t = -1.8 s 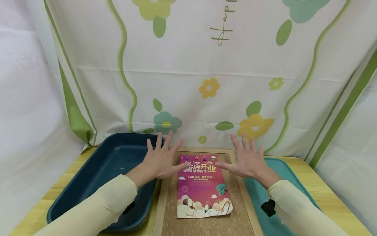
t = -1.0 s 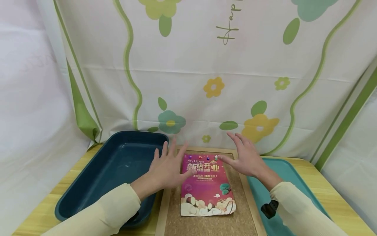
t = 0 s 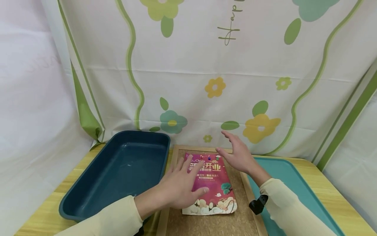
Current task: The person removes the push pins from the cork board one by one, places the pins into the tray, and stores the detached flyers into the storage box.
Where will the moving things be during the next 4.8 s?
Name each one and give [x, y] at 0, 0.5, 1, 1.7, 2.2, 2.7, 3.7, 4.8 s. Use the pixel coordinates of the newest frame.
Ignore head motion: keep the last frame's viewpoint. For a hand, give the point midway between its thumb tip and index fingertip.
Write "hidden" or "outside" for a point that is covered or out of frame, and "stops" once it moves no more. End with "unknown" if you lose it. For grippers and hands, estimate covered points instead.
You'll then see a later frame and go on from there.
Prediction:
right hand: [221, 141] [216, 141] [206, 142] [196, 146] [194, 148] [193, 152] [191, 157] [191, 157]

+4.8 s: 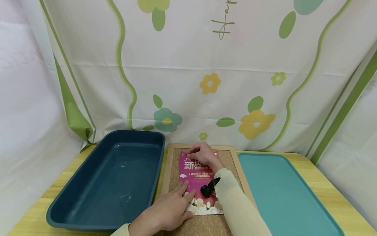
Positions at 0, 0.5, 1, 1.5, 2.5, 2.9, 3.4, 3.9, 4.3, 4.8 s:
purple push pin: [187, 155] [187, 155] [187, 155] [188, 155] [198, 145] [213, 146] [227, 149] [240, 149] [245, 150] [248, 158]
right hand: [186, 156] [187, 156] [187, 156] [187, 156] [198, 145] [213, 146] [228, 150] [241, 148] [246, 150] [250, 159]

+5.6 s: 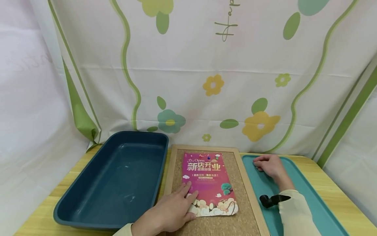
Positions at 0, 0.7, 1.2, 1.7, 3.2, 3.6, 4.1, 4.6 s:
right hand: [256, 164] [256, 164] [255, 164] [255, 164] [248, 155] [241, 151] [233, 150] [222, 152]

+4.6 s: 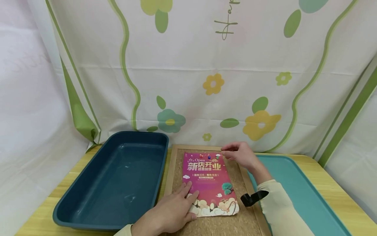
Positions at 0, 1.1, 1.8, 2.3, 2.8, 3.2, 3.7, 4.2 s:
right hand: [223, 152] [205, 152] [200, 156] stops

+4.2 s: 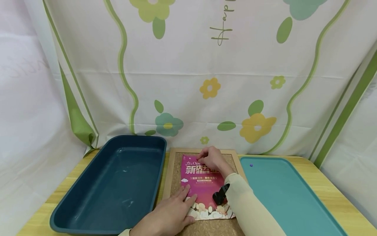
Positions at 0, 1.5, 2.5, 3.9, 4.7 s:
red push pin: [198, 159] [201, 158] [215, 157] [237, 155] [244, 157]
right hand: [198, 160] [202, 159] [216, 157] [238, 157] [246, 158]

